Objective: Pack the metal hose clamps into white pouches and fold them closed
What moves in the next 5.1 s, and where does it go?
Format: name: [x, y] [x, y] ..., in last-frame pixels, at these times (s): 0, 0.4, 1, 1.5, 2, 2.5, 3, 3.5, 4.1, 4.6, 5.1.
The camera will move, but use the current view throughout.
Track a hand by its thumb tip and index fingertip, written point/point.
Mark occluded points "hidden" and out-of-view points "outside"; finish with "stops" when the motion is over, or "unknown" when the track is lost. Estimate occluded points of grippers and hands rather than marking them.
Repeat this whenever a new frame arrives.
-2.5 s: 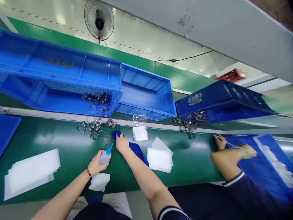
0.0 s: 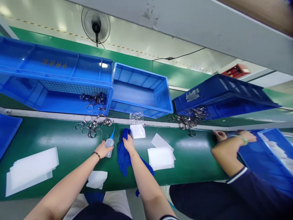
clear squeeze bottle with blue nozzle: [109, 146] [109, 146] [109, 147] [104, 153] [103, 152] [103, 154] [103, 154] [103, 153] [106, 151] [110, 146] [105, 153]
blue cloth: [125, 156] [125, 156] [125, 156] [130, 154] [122, 150] [125, 156] [123, 163] [123, 156] [125, 160] [125, 160] [123, 161]
left hand: [113, 146]/[107, 145] [112, 146]/[107, 144] [111, 148]/[107, 146] [106, 156]/[105, 149] [104, 157]/[104, 149] [104, 157]/[104, 148] [104, 158]/[105, 149] [104, 157]/[105, 149] [109, 153]/[106, 148] [112, 146]/[108, 143] [107, 156]/[106, 148]
right hand: [125, 138]/[124, 132] [121, 139]/[121, 131] [119, 141]/[118, 132] [116, 136]/[114, 128] [115, 134]/[114, 126] [116, 135]/[115, 127] [115, 137]/[114, 129] [115, 133]/[115, 125] [123, 133]/[124, 126] [124, 137]/[126, 130] [116, 136]/[114, 128]

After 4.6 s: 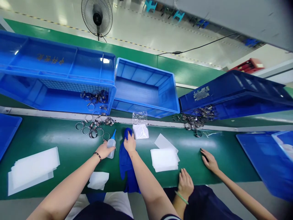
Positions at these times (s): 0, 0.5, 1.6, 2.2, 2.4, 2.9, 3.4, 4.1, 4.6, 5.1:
clear squeeze bottle with blue nozzle: [111, 147] [106, 155] [106, 154] [105, 155] [106, 154] [105, 155] [105, 154] [105, 154] [105, 156] [104, 157]
blue cloth: [127, 161] [125, 163] hidden [126, 167] [126, 156] [126, 164] [124, 160] [123, 155] [123, 159] [124, 162]
left hand: [114, 147]/[110, 144] [108, 158]/[107, 149] [107, 158]/[107, 149] [107, 159]/[107, 150] [107, 159]/[107, 150] [106, 160]/[106, 150] [106, 159]/[106, 150] [106, 159]/[106, 149] [105, 162]/[105, 151] [105, 163]/[105, 152]
right hand: [126, 138]/[128, 130] [118, 136]/[116, 128] unknown

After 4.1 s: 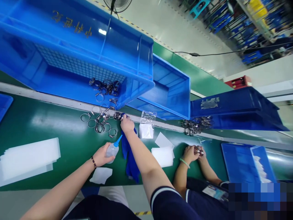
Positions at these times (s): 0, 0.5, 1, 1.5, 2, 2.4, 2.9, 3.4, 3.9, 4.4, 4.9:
clear squeeze bottle with blue nozzle: [112, 151] [114, 152] [115, 152] [113, 151] [112, 150] [112, 150] [112, 150] [110, 149] [99, 147] [69, 160] [90, 152]
blue cloth: [130, 153] [129, 157] [130, 159] [131, 153] [131, 155] [130, 152] [132, 164] [129, 156] [129, 170] [137, 176] [136, 158]
left hand: [114, 157]/[114, 146] [113, 160]/[113, 148] [113, 160]/[112, 149] [113, 160]/[112, 148] [112, 160]/[112, 149] [112, 160]/[112, 149] [112, 160]/[112, 149] [113, 160]/[112, 149] [103, 173]/[101, 158] [73, 195]/[64, 174] [113, 205]/[100, 170]
right hand: [123, 124]/[125, 121] [122, 127]/[124, 124] [122, 128]/[123, 125] [122, 125]/[124, 121] [122, 125]/[124, 122] [122, 127]/[123, 124] [121, 129]/[123, 125] [123, 123]/[124, 120] [131, 148]/[133, 144] [142, 159]/[147, 150] [134, 169]/[141, 158]

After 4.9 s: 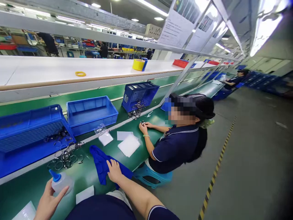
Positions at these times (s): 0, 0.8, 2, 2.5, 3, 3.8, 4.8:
clear squeeze bottle with blue nozzle: [62, 183] [95, 147] [166, 116] stops
blue cloth: [104, 164] [109, 167] [106, 163] [105, 162] [105, 164] [101, 171] [76, 163]
left hand: [67, 184]/[59, 177] [100, 153]/[101, 153] unknown
right hand: [108, 174]/[107, 161] [111, 179]/[110, 165] [106, 176]/[104, 164] [109, 177]/[106, 165] [110, 174]/[108, 163] [91, 165]/[87, 157] [68, 146]/[65, 148]

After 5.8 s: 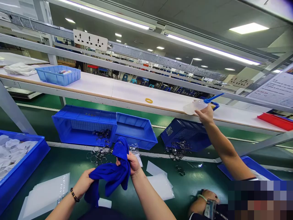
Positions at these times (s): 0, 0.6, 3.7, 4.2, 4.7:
blue cloth: [112, 171] [93, 162] hidden hidden hidden
left hand: [102, 176]/[104, 172] [70, 162]/[73, 156] unknown
right hand: [125, 155]/[120, 156] [128, 156]/[125, 152] unknown

